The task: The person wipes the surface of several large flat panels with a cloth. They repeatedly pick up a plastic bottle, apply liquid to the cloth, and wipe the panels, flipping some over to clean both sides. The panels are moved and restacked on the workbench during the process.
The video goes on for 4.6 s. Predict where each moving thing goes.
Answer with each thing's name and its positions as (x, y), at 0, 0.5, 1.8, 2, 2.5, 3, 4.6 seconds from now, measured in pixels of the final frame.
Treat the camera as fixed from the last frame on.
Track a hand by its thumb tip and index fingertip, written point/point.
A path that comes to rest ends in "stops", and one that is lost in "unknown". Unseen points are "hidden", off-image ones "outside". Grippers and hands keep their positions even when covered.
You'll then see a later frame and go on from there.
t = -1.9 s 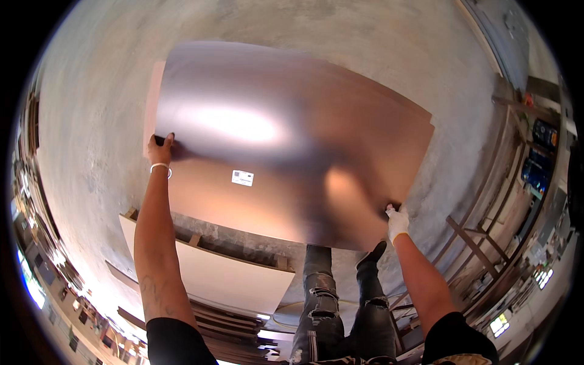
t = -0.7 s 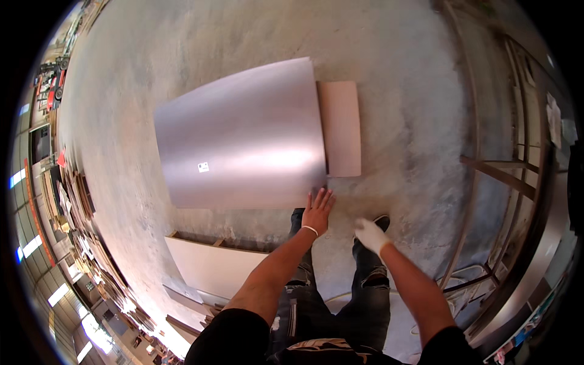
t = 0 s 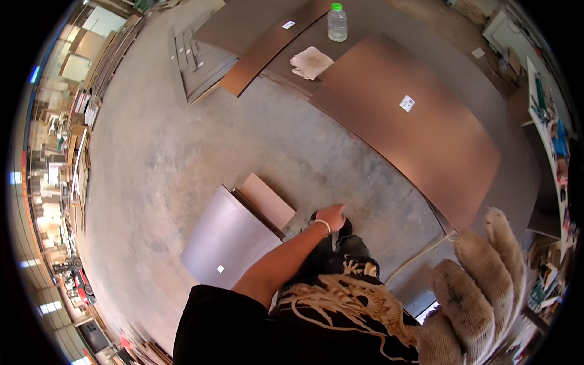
copper-brown panel with white back and two holes: (412, 126) (412, 126) (418, 137) (417, 134) (422, 137) (422, 131) (422, 131)
off-white wiping cloth: (311, 63) (311, 63) (311, 63) (311, 63) (328, 66) (355, 37) (421, 89)
clear plastic bottle with green cap: (338, 24) (338, 24) (338, 24) (338, 24) (338, 24) (338, 24) (406, 37)
left hand: (347, 214)/(345, 204) (324, 106)/(309, 98) (319, 86)/(317, 85) (319, 88)/(316, 87) (324, 90)/(326, 82) (342, 49)/(344, 44) (401, 58)/(405, 59)
right hand: (417, 325)/(440, 313) (484, 211)/(498, 173) (449, 229)/(462, 232) (448, 229)/(460, 230) (449, 212)/(465, 209) (409, 110)/(414, 103) (436, 109)/(422, 104)

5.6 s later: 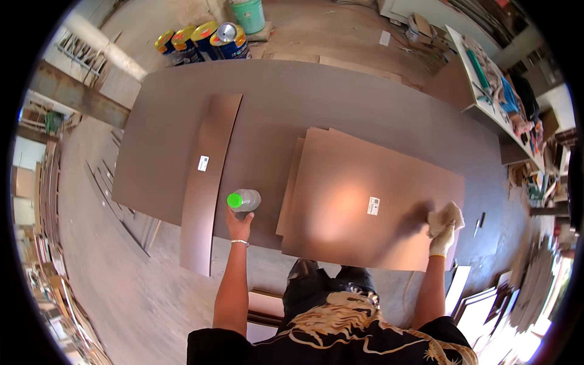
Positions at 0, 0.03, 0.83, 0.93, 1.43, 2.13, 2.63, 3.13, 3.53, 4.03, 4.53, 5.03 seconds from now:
off-white wiping cloth: (444, 219) (446, 216) (287, 193) (313, 139) (346, 261) (421, 259) (457, 175) (443, 171) (453, 243) (370, 176) (403, 271) (383, 316)
left hand: (253, 211)/(235, 201) (252, 219)/(236, 208) (353, 268)/(351, 245) (354, 267)/(353, 245) (350, 298)/(351, 288) (375, 225)/(379, 205) (377, 229)/(380, 208) (370, 229)/(371, 208) (377, 233)/(377, 210) (354, 262)/(360, 242) (346, 250)/(363, 229) (332, 269)/(346, 252)
right hand: (451, 218)/(446, 214) (450, 213)/(448, 208) (294, 205)/(288, 196) (301, 167)/(296, 155) (350, 280)/(338, 274) (404, 267)/(411, 254) (447, 163)/(448, 160) (423, 169)/(427, 158) (437, 243)/(444, 233) (362, 184)/(361, 173) (381, 274)/(391, 262) (388, 314)/(381, 309)

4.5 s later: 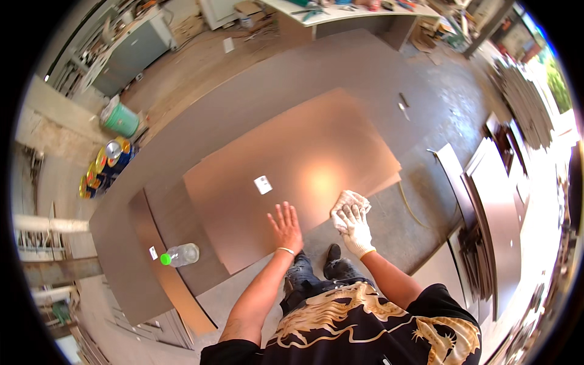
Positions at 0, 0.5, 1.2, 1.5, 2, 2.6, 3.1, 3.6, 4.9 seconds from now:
copper-brown panel with white back and two holes: (292, 175) (282, 184) (258, 114) (273, 154) (289, 185) stops
off-white wiping cloth: (349, 209) (384, 255) (381, 237) (378, 268) (354, 201) (390, 170) (356, 121) (347, 103) (373, 138)
left hand: (293, 232)/(287, 206) (293, 257)/(288, 234) (198, 72)/(183, 81) (226, 100)/(215, 110) (232, 140)/(230, 138) (274, 223)/(268, 204) (280, 224)/(272, 206) (284, 226)/(277, 206) (273, 217)/(265, 199)
right hand: (340, 226)/(340, 210) (395, 250)/(387, 250) (388, 234)/(380, 234) (390, 265)/(383, 261) (349, 225)/(347, 208) (376, 177)/(385, 165) (351, 127)/(351, 118) (345, 109)/(342, 102) (362, 144)/(368, 138)

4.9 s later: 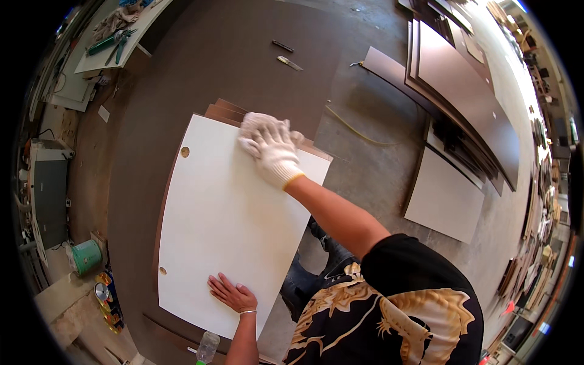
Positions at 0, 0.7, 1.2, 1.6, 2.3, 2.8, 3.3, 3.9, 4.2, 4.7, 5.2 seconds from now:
off-white wiping cloth: (265, 134) (311, 154) (315, 158) (246, 139) (317, 156) (259, 184) (168, 199) (181, 227) (163, 297) (176, 303) (168, 293)
left hand: (237, 284)/(218, 275) (234, 283)/(215, 274) (234, 285)/(215, 276) (235, 283)/(215, 274) (238, 285)/(219, 275) (246, 282)/(225, 271) (254, 276)/(233, 264) (256, 273)/(235, 263) (257, 269)/(248, 263) (254, 266)/(240, 256) (253, 262)/(234, 251)
right hand: (257, 155)/(260, 137) (294, 164)/(295, 143) (306, 171)/(307, 150) (232, 158)/(236, 138) (318, 176)/(318, 156) (270, 212)/(254, 194) (180, 214)/(167, 206) (194, 239)/(180, 232) (176, 307)/(167, 302) (183, 307)/(175, 304) (188, 299)/(179, 298)

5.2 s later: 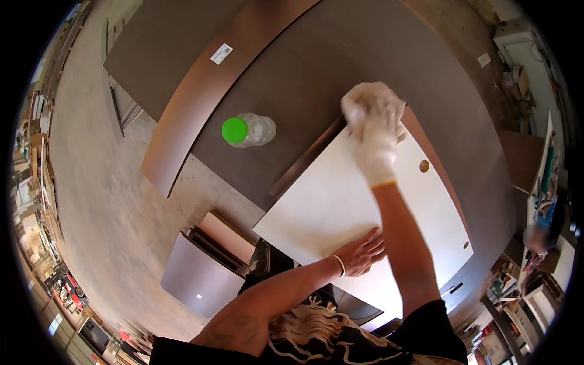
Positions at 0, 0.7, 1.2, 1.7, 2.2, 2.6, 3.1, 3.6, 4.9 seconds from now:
off-white wiping cloth: (372, 109) (333, 143) (271, 234) (349, 193) (316, 174) (396, 158) (368, 116) (300, 183) (266, 223)
clear plastic bottle with green cap: (250, 130) (250, 130) (250, 130) (271, 158) (249, 147) (239, 123) stops
left hand: (371, 264)/(387, 247) (374, 261)/(386, 246) (247, 147)/(225, 115) (269, 157)/(279, 150) (244, 145)/(247, 132) (254, 141)/(236, 123) (332, 259)/(344, 238) (328, 259)/(339, 239) (337, 253)/(349, 234)
right hand: (352, 138)/(354, 117) (324, 169)/(321, 147) (273, 257)/(261, 239) (386, 205)/(353, 178) (360, 190)/(321, 158) (380, 180)/(381, 166) (344, 145)/(354, 128) (306, 196)/(305, 169) (273, 243)/(257, 229)

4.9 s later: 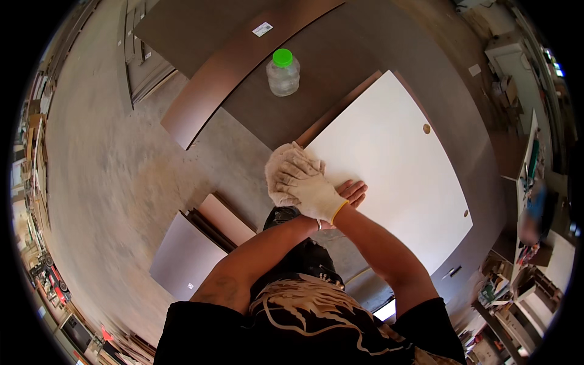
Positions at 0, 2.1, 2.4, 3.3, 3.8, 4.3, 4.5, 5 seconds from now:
copper-brown panel with white back and two holes: (388, 173) (388, 185) (390, 188) stops
off-white wiping cloth: (290, 173) (297, 179) (372, 257) (375, 256) (347, 232) (318, 206) (349, 227) (370, 211)
left hand: (354, 211)/(365, 191) (315, 143)/(299, 133) (318, 146)/(302, 138) (340, 157)/(365, 154) (341, 156)/(362, 153) (348, 162)/(367, 163) (343, 160)/(362, 161) (339, 137)/(357, 128)
right hand: (296, 194)/(281, 180) (288, 204)/(289, 183) (353, 263)/(369, 249) (362, 253)/(376, 247) (326, 221)/(343, 216) (293, 205)/(312, 195) (333, 222)/(347, 213) (353, 212)/(368, 202)

